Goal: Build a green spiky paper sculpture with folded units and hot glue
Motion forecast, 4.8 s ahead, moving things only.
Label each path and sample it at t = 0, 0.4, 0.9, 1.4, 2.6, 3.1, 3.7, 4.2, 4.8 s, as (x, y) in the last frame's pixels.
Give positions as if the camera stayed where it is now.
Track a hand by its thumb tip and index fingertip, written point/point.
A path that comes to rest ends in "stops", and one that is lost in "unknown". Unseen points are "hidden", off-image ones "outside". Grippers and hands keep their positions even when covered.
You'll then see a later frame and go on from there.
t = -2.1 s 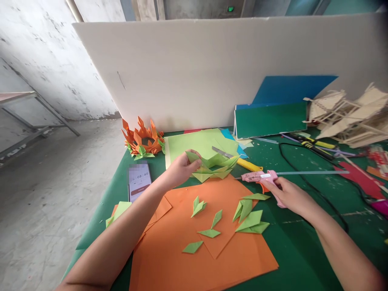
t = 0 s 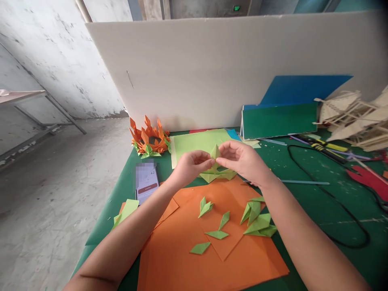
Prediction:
folded green paper diamond unit: (215, 153) (215, 154) (215, 153) (214, 154) (210, 159) stops
left hand: (217, 162)/(211, 162) (217, 165)/(210, 165) (215, 163)/(207, 156) (207, 171)/(208, 169) (209, 171)/(208, 172) (208, 172)/(206, 173) stops
right hand: (215, 160)/(219, 154) (214, 161)/(217, 154) (215, 160)/(214, 158) (215, 157)/(215, 149) (213, 164)/(210, 155) (213, 167)/(207, 155) (213, 168)/(206, 152) stops

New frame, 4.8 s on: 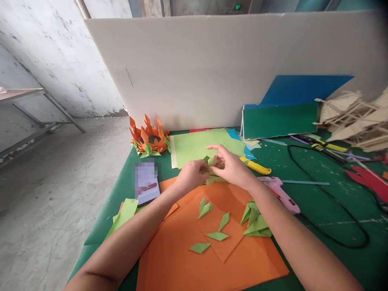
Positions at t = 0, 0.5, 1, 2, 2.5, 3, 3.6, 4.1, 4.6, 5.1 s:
green paper crown ring: (214, 172) (214, 172) (214, 172) (221, 168) stops
pink hot glue gun: (276, 186) (276, 186) (276, 186) (276, 186) (280, 185) (273, 184) (263, 182) stops
folded green paper diamond unit: (204, 210) (204, 210) (204, 210) (204, 210) (217, 198) (225, 198) (225, 200) (225, 200) (223, 196) (221, 192)
left hand: (207, 174)/(206, 175) (209, 173)/(207, 175) (204, 174)/(208, 161) (214, 207)/(209, 203) (224, 201)/(217, 200) (232, 189)/(225, 194) (230, 187)/(222, 193) (229, 187)/(221, 193) (228, 184)/(219, 190) (226, 182)/(217, 187)
right hand: (213, 168)/(206, 150) (213, 168)/(208, 151) (214, 167)/(208, 150) (289, 184)/(297, 192) (286, 194)/(281, 191) unknown

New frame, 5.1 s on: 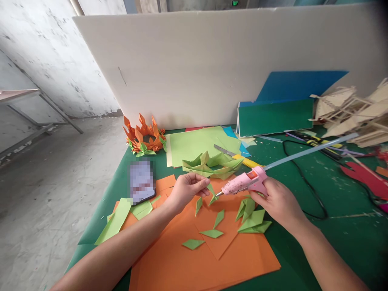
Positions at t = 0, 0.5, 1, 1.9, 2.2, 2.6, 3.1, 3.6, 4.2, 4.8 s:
green paper crown ring: (213, 166) (213, 166) (213, 166) (213, 166) (213, 166) (213, 166) (200, 164) (209, 165) (203, 165) (202, 165)
pink hot glue gun: (249, 181) (249, 182) (269, 171) (257, 179) stops
folded green paper diamond unit: (204, 158) (204, 158) (204, 158) (204, 158) (204, 158) (204, 158) (205, 153) (205, 149) stops
folded green paper diamond unit: (212, 190) (211, 187) (211, 187) (211, 199) (213, 198) (220, 176) (221, 167) (218, 154) (207, 166) (204, 168)
left hand: (213, 180)/(206, 185) (212, 178)/(205, 182) (210, 177)/(207, 180) (213, 188)/(203, 185) (215, 188)/(206, 184) (209, 179)/(205, 187) (201, 173)/(204, 176) (198, 172)/(195, 179) (197, 173)/(199, 173) (197, 173)/(199, 173)
right hand: (252, 188)/(251, 185) (249, 190)/(249, 183) (269, 180)/(271, 180) (211, 186)/(209, 189) (215, 185)/(215, 188) (223, 169)/(226, 172) (228, 159)/(228, 162) (222, 148)/(226, 149) (211, 164)/(211, 166) (208, 166)/(210, 169)

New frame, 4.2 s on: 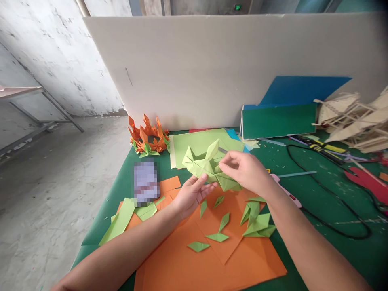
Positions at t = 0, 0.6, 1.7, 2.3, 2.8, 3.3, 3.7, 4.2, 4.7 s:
green paper crown ring: (210, 167) (210, 167) (208, 167) (206, 165) (203, 161) (203, 161) (205, 163) (201, 157) (208, 162)
folded green paper diamond unit: (212, 150) (212, 149) (212, 149) (212, 148) (208, 147) (208, 147) (200, 143) (197, 135) (199, 139)
left hand: (206, 175)/(208, 175) (207, 175)/(208, 175) (206, 174)/(204, 175) (206, 174)/(205, 174) (204, 174)/(199, 176) (206, 177)/(202, 179) (201, 172)/(196, 177) (194, 167)/(192, 166) (195, 168)/(194, 163)
right hand: (221, 166)/(222, 168) (219, 169)/(221, 171) (217, 170)/(218, 173) (216, 178)/(213, 167) (216, 174)/(214, 164) (214, 176)/(210, 163) (219, 176)/(215, 161) (227, 168)/(219, 161) (218, 196)/(209, 167)

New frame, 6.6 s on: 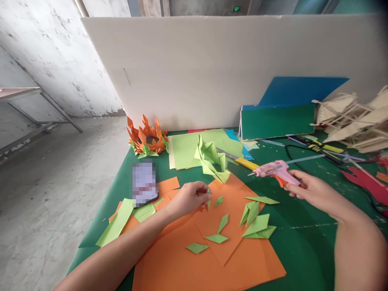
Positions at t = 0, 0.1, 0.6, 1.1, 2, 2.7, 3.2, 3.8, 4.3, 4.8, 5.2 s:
pink hot glue gun: (275, 171) (280, 166) (246, 178) (244, 178) (246, 180) (251, 178) (272, 174) (271, 177) (270, 182) stops
folded green paper diamond unit: (208, 200) (211, 196) (215, 194) (215, 194) (213, 194) (211, 188) (212, 186) (218, 190) (220, 188) (228, 178) (230, 181)
left hand: (214, 196)/(208, 200) (215, 190)/(210, 195) (215, 183)/(208, 188) (216, 184)/(209, 189) (215, 183)/(207, 189) (211, 178)/(204, 184) (212, 179)/(210, 179) (217, 186)/(212, 185) (219, 185)/(210, 181) (205, 175)/(202, 176) (210, 180)/(207, 177)
right hand: (276, 178)/(277, 176) (268, 179)/(268, 175) (244, 189)/(248, 185) (245, 188)/(249, 187) (249, 188)/(253, 190) (251, 189)/(253, 186) (273, 176)/(271, 176) (242, 176)/(239, 179) (221, 179)/(222, 184) (226, 171)/(227, 173) (229, 170)/(230, 173)

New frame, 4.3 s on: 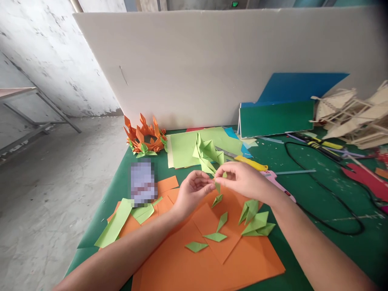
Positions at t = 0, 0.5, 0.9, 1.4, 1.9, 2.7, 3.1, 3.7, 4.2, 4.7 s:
green paper crown ring: (210, 156) (210, 156) (211, 163) (204, 162) (200, 160) stops
folded green paper diamond unit: (218, 187) (225, 177) (227, 180) (218, 165) (211, 171) (208, 174) stops
left hand: (217, 184)/(208, 180) (203, 174)/(200, 175) (207, 178)/(204, 176) (209, 181)/(209, 178) (208, 180)/(207, 178) (207, 180)/(206, 176) (207, 180)/(206, 178) (207, 180)/(206, 181) (206, 180)/(206, 184) (206, 180)/(205, 186)
right hand: (218, 178)/(220, 183) (223, 169)/(225, 172) (227, 169)/(228, 172) (223, 160)/(223, 162) (218, 169)/(218, 172) (215, 172)/(214, 177) (214, 173)/(213, 178) stops

